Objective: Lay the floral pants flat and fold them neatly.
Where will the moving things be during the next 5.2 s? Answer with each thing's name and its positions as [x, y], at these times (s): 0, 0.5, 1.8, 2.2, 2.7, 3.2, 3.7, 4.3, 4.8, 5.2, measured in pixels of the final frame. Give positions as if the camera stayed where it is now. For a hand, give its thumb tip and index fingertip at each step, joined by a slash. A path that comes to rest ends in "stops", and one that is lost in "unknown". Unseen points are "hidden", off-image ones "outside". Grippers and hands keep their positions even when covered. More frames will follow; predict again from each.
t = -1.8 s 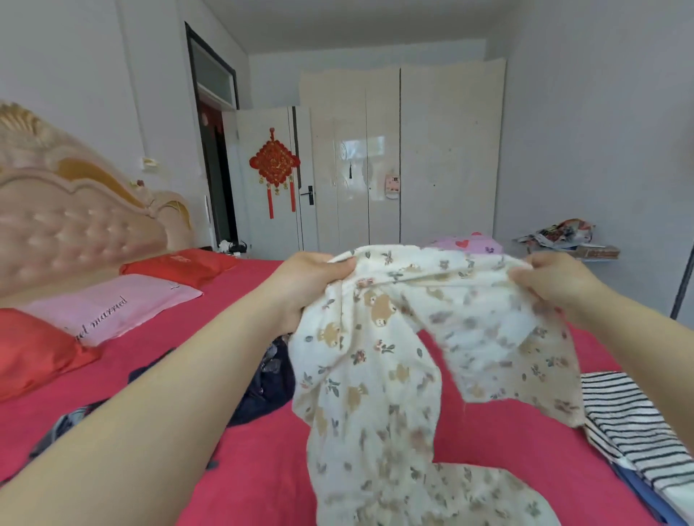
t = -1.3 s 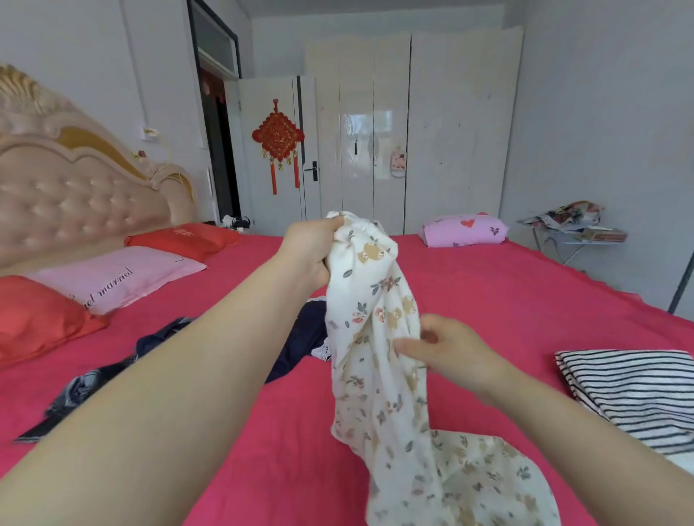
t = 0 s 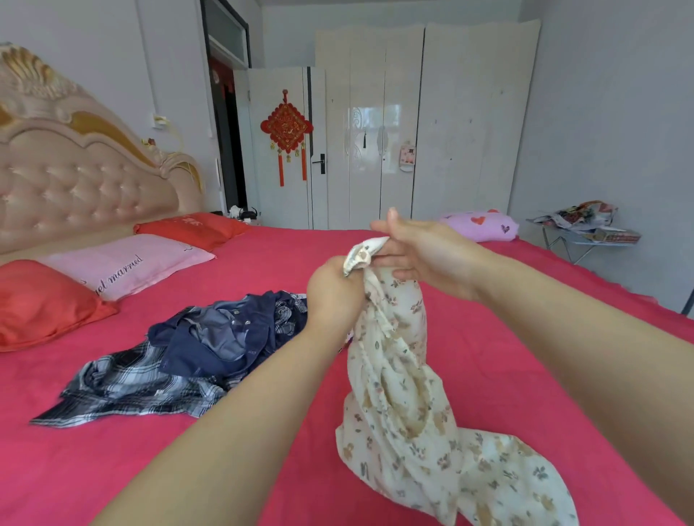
cream floral pants: [403, 396] [308, 397] [361, 407] [372, 422] [367, 417] [353, 400] [353, 417] [375, 424] [384, 396] [402, 397]
left hand: [354, 259]/[366, 270] [262, 265]/[265, 279] [287, 325]/[279, 335] [299, 383]/[290, 364] [297, 359]/[283, 351] [267, 333]/[268, 335] [272, 381]/[271, 364] [240, 437]/[235, 412] [222, 368]/[212, 361] [280, 411]/[239, 385]
right hand: [378, 216]/[366, 227] [372, 408]/[389, 349] [518, 347]/[517, 333] [412, 399]/[408, 377] [401, 363]/[400, 348] [397, 338]/[399, 334] [379, 377]/[375, 364] [461, 486]/[455, 452] [570, 390]/[567, 381] [398, 455]/[392, 409]

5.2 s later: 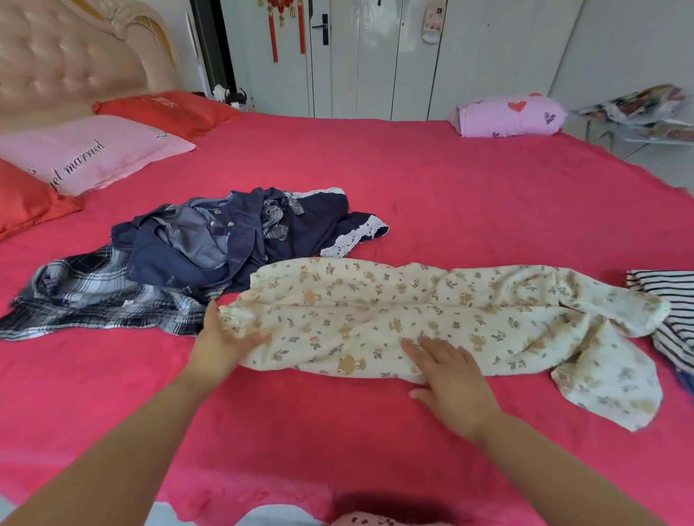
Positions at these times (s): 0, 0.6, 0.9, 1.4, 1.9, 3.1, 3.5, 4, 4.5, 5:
cream floral pants: [418, 320] [411, 343] [407, 349] [392, 358] [364, 376] [364, 370] [367, 347] [369, 340] [345, 327] [410, 313]
left hand: [267, 331]/[217, 300] [219, 312]/[186, 297] [225, 366]/[197, 342] [192, 377]/[198, 385] [145, 388]/[160, 378] [230, 340]/[227, 315] [260, 290]/[265, 280] [253, 261]/[250, 244] [406, 313]/[399, 288] [470, 318]/[458, 290]
right hand: [408, 383]/[404, 333] [458, 384]/[468, 354] [429, 438]/[415, 401] [433, 415]/[426, 428] [438, 439]/[423, 443] [433, 401]/[430, 410] [428, 341]/[415, 326] [401, 330]/[394, 307] [490, 331]/[491, 310] [595, 312]/[583, 278]

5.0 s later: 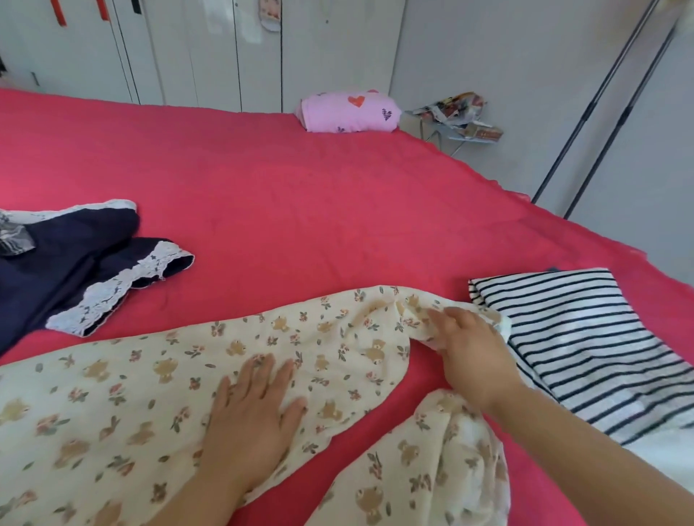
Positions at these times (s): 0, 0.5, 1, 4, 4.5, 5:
cream floral pants: [190, 423] [189, 421] [100, 373] stops
bunch of navy and plaid clothes: [49, 271] [49, 271] [49, 271] hidden hidden outside
left hand: [298, 392]/[280, 349] [296, 396]/[280, 349] [188, 406]/[185, 352] unknown
right hand: [445, 344]/[428, 301] [467, 318]/[455, 313] [341, 399]/[315, 365] unknown

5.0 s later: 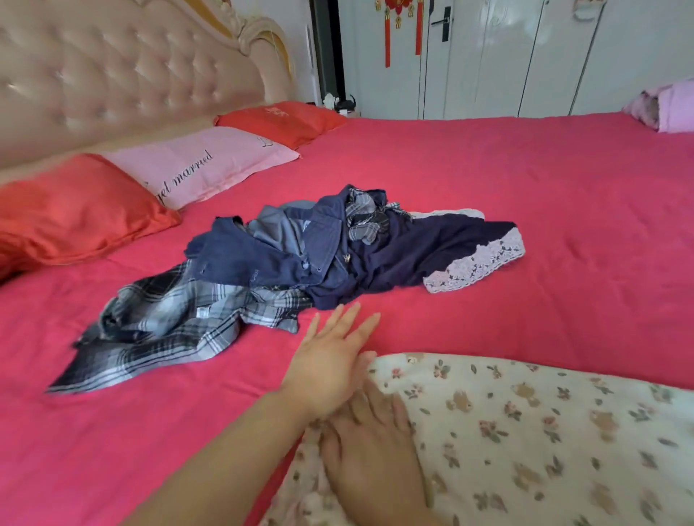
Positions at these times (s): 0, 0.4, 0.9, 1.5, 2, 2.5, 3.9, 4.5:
cream floral pants: [510, 450] [477, 491] [455, 447] [414, 444] [465, 482] outside outside outside

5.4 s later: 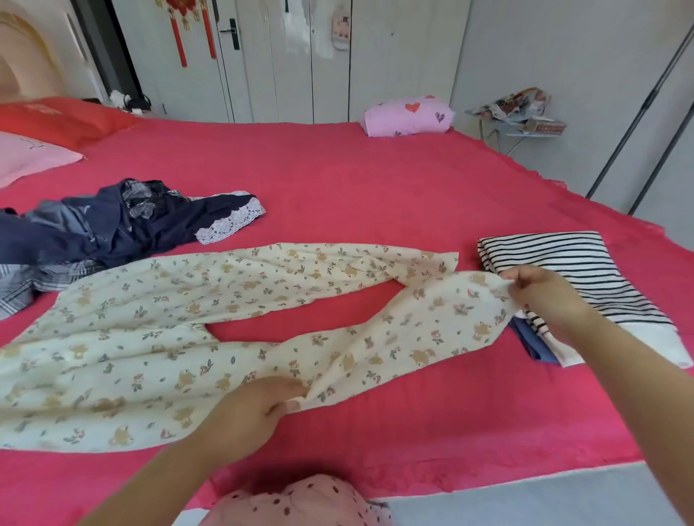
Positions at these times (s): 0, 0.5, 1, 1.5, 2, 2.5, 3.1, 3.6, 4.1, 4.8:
cream floral pants: [211, 347] [199, 340] [223, 351] [226, 353] [231, 355] [240, 347] [249, 333] [264, 332] [257, 326] [257, 326]
left hand: [292, 393]/[311, 377] [263, 350]/[274, 342] [202, 340]/[220, 315] [222, 369]/[234, 343] [223, 338]/[249, 326] [217, 339]/[212, 343] [188, 286]/[194, 297] [242, 300]/[233, 275] [305, 359]/[299, 323] [260, 348]/[254, 311]
right hand: [513, 291]/[494, 284] [492, 328]/[497, 330] [499, 277]/[499, 280] [533, 378]/[519, 375] [492, 338]/[501, 317] [527, 336]/[507, 322] [559, 317]/[540, 320] [488, 312]/[492, 286] [464, 354]/[468, 329] [439, 343]/[444, 317]

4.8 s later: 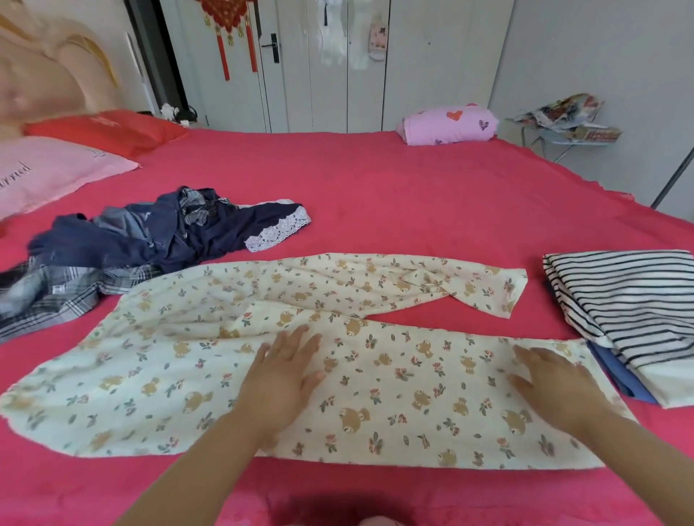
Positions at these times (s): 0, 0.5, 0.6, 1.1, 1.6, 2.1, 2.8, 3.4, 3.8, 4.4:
cream floral pants: [304, 342] [304, 342] [316, 332] [329, 332] [338, 333] [333, 372] [305, 377] [321, 391] stops
left hand: [319, 364]/[312, 324] [303, 330]/[301, 306] [303, 315]/[300, 298] [300, 265]/[296, 240] [290, 247]/[282, 252] [252, 322]/[270, 309] [227, 463]/[245, 440] [399, 376]/[385, 337] [378, 364]/[361, 329] [190, 328]/[180, 295]
right hand: [510, 370]/[513, 340] [480, 283]/[492, 251] [483, 283]/[487, 256] [536, 223]/[523, 218] [568, 225]/[555, 228] [591, 326]/[574, 318] [674, 491]/[616, 443] [464, 377]/[460, 348] [530, 368]/[531, 337] [317, 375]/[315, 338]

